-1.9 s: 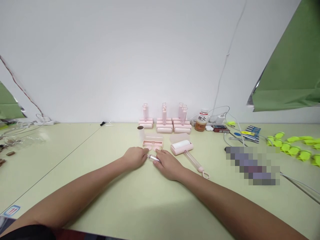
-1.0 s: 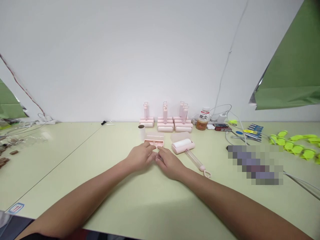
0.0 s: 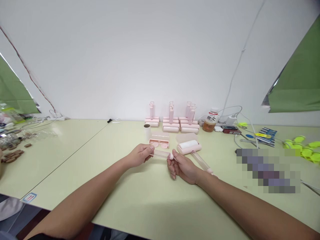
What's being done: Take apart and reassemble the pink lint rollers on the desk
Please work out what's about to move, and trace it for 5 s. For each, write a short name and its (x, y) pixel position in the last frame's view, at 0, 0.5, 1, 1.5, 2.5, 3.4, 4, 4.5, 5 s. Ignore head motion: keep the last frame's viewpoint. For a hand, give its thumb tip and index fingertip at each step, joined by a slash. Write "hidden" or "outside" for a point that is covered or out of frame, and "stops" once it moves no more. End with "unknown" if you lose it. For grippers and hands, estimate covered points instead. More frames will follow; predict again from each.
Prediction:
clear handle tube: (160, 153) (160, 152) (140, 137) (144, 136) (147, 136) stops
pink handle cap with hanging loop: (171, 157) (173, 152) (169, 155) (168, 156) (166, 156) (152, 188) (143, 187) (138, 121) (143, 123)
left hand: (155, 146)/(149, 159) (154, 142)/(152, 156) (140, 129)/(135, 134) (146, 136)/(143, 136) (148, 138)/(146, 133) (162, 158)/(162, 160) (148, 190)/(144, 186) (142, 119)/(139, 126) (147, 119)/(142, 121)
right hand: (172, 148)/(169, 164) (175, 145)/(170, 159) (170, 149)/(169, 159) (169, 151)/(168, 160) (167, 153)/(165, 161) (164, 154)/(165, 159) stops

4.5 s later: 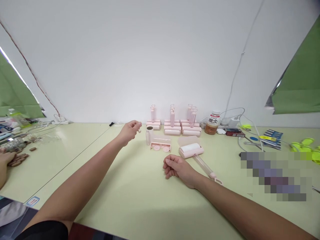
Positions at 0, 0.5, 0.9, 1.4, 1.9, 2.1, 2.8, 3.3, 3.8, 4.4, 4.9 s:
pink handle cap with hanging loop: (139, 125) (143, 126) (147, 123) (148, 128) stops
pink lint roller housing: (193, 153) (193, 153) (193, 153) (193, 153) (193, 153) (192, 152) (193, 151) (199, 157) (194, 173) (189, 182) (195, 175)
white adhesive roll: (190, 148) (190, 148) (190, 148) (190, 148) (190, 148) (191, 147) (188, 146) (186, 160) (186, 170) (183, 179) (181, 167)
clear handle tube: (203, 166) (203, 166) (203, 166) (203, 166) (204, 165) (204, 165) (199, 157) hidden hidden hidden hidden
left hand: (143, 123)/(140, 129) (148, 122)/(143, 124) (150, 121)/(148, 124) (152, 127)/(150, 128) (174, 133)/(176, 131) (185, 140)/(185, 137) (187, 140)/(184, 140) (193, 171)/(186, 157) (197, 182)/(192, 174) (193, 190)/(188, 178) (189, 176)/(185, 163)
right hand: (164, 159)/(166, 165) (164, 160)/(165, 166) (164, 160)/(165, 166) (163, 163)/(165, 168) (188, 151)/(191, 157) (198, 154)/(204, 161) (201, 162)/(204, 161) (199, 161)/(194, 152) (194, 176)/(192, 175) (196, 185)/(196, 188) (194, 173)/(190, 174)

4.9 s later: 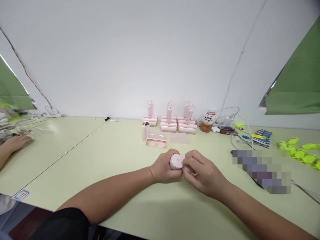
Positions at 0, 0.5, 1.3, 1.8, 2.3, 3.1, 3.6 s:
pink lint roller housing: (188, 169) (187, 158) (203, 160) (208, 153) stops
white adhesive roll: (175, 162) (172, 156) (172, 153) (173, 153) (174, 152) (177, 153) (198, 134)
pink round end disc: (177, 161) (172, 151) (181, 159) (182, 157) (184, 158) (178, 163) (178, 163)
left hand: (183, 171)/(179, 159) (178, 160)/(173, 147) (172, 144)/(161, 143) (171, 142)/(160, 142) (167, 140)/(160, 142) (170, 141)/(165, 146) (173, 164)/(173, 158)
right hand: (187, 168)/(184, 170) (187, 152)/(187, 150) (204, 146)/(206, 143) (183, 161)/(176, 154) (183, 162)/(177, 152) (181, 160)/(181, 149) (201, 130)/(202, 125)

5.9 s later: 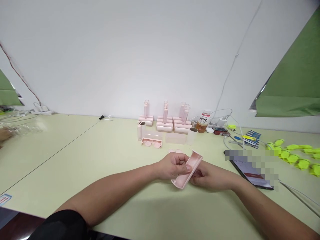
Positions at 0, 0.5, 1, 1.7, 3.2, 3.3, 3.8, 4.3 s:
pink lint roller housing: (187, 171) (193, 173) (181, 140) (181, 146) (175, 145) stops
clear handle tube: (197, 174) (205, 176) (210, 164) (173, 168) (165, 161) (163, 161) (164, 161) (172, 158)
left hand: (193, 169)/(194, 168) (201, 171)/(200, 168) (183, 141)/(182, 142) (173, 147)/(176, 145) (172, 141)/(176, 136) (171, 141)/(175, 136) (170, 141)/(175, 137) (179, 140)/(179, 142)

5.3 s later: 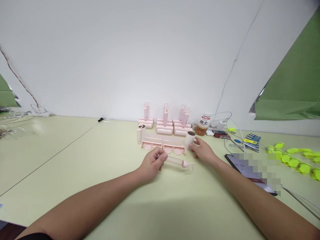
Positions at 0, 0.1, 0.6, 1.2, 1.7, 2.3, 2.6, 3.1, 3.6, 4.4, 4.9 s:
clear handle tube: (171, 160) (172, 159) (180, 171) (174, 162) (179, 160) (199, 149) (195, 143) (190, 144) stops
pink handle cap with hanging loop: (188, 165) (187, 162) (187, 174) (188, 175) (190, 175) (189, 176) (189, 176) (189, 176) (189, 176) (195, 133) (194, 137)
left hand: (167, 154)/(164, 159) (167, 154)/(164, 157) (177, 176)/(174, 170) (177, 169)/(173, 167) (172, 166)/(167, 162) (173, 168)/(172, 166) (171, 167)/(169, 169) (171, 168)/(169, 170) (172, 169)/(169, 170) stops
right hand: (189, 143)/(191, 140) (194, 144)/(194, 142) (182, 164)/(189, 176) (186, 167)/(189, 176) (185, 179)/(184, 167) (196, 147)/(200, 150) (192, 145)/(195, 147) (188, 145)/(191, 147) (191, 147)/(194, 144) (193, 134)/(196, 138) (199, 143)/(201, 142)

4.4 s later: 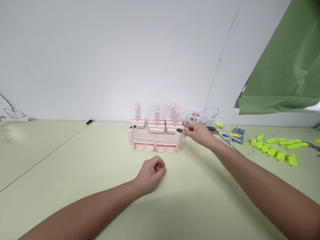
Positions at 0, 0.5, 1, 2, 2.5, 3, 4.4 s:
pink lint roller with cover: (157, 125) (157, 125) (157, 125) (156, 125) (175, 127) (165, 161) (178, 163)
left hand: (165, 169)/(163, 169) (165, 170)/(163, 170) (167, 177)/(166, 177) (155, 112)/(155, 112) (148, 108)/(143, 110) (153, 168)/(153, 163) (180, 168)/(174, 153)
right hand: (184, 132)/(187, 135) (190, 140)/(192, 138) (178, 167)/(181, 171) (179, 167)/(180, 169) (181, 153)/(180, 139) (170, 167)/(170, 148) (176, 171)/(176, 157)

